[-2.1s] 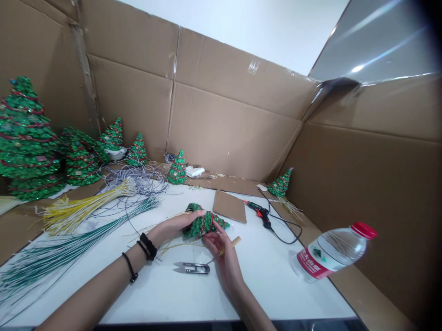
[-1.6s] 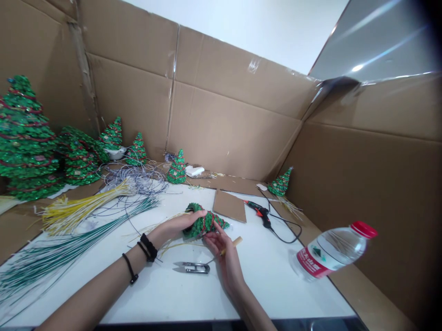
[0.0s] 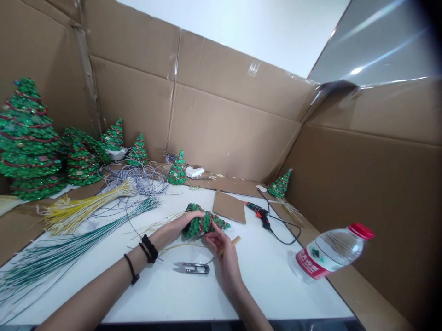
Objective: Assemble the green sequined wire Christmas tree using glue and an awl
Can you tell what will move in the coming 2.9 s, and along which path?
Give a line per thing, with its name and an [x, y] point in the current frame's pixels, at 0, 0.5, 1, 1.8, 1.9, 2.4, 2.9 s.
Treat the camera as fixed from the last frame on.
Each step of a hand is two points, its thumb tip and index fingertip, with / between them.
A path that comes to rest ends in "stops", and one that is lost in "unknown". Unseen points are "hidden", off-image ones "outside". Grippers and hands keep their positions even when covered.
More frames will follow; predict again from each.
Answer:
green sequined Christmas tree with red garland and clear star: [205, 224] [193, 192] [167, 121] [209, 133] [210, 136] [211, 143] [216, 136]
awl with wooden handle: [225, 248] [275, 189] [274, 189] [273, 186] [277, 187] [269, 185] [264, 185]
right hand: [222, 229]/[213, 221] [262, 156]/[228, 139] unknown

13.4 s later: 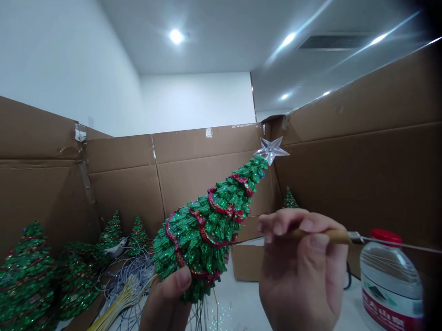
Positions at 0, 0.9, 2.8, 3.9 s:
green sequined Christmas tree with red garland and clear star: [207, 228] hidden hidden [194, 232]
awl with wooden handle: [351, 237] [320, 207] [254, 263] [259, 264]
right hand: [311, 230]/[298, 234] [303, 205]/[292, 204] [219, 231]/[217, 229] [217, 237]/[222, 231]

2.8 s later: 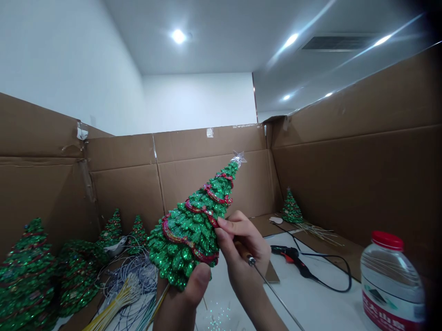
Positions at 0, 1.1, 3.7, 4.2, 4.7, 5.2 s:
green sequined Christmas tree with red garland and clear star: hidden [192, 230] [196, 225] [191, 225] [187, 225] [184, 225]
awl with wooden handle: [252, 262] [256, 264] [265, 263] [258, 257] [255, 252] [258, 241]
right hand: [217, 230]/[215, 227] [215, 236]/[220, 229] [216, 235]/[211, 227] [218, 226]/[213, 225] [217, 226]/[215, 227] [236, 214]/[224, 211]

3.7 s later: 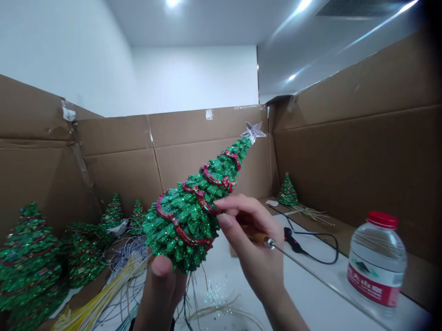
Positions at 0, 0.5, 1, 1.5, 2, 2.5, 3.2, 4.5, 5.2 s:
green sequined Christmas tree with red garland and clear star: [195, 207] [190, 207] [186, 207] [183, 208] [207, 258] [212, 270] [205, 266] stops
awl with wooden handle: [270, 244] [262, 237] [258, 232] [259, 222] hidden hidden [256, 260] [254, 266] [253, 265]
black and orange hot glue gun: [291, 239] [291, 239] [291, 239] [291, 239] [280, 231] [287, 230] [238, 236] [234, 241] [232, 242]
right hand: [217, 216]/[211, 208] [219, 207]/[214, 206] [218, 208]/[215, 208] [237, 195]/[224, 193] [280, 237]/[291, 235] [289, 238]/[298, 236] [241, 250]/[246, 235] [242, 250]/[241, 240] [242, 250]/[241, 244]

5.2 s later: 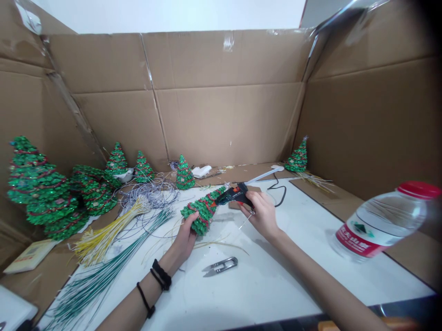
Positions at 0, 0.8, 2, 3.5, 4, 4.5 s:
green sequined Christmas tree with red garland and clear star: [203, 212] [203, 211] [203, 213] [159, 144] [127, 153] [170, 163]
black and orange hot glue gun: [236, 194] [235, 194] [235, 194] [283, 195] [283, 195] hidden
left hand: [198, 212]/[201, 209] [197, 212]/[201, 209] [198, 212]/[202, 209] [110, 157]/[124, 160] [58, 161]/[64, 165] [109, 162]/[113, 170]

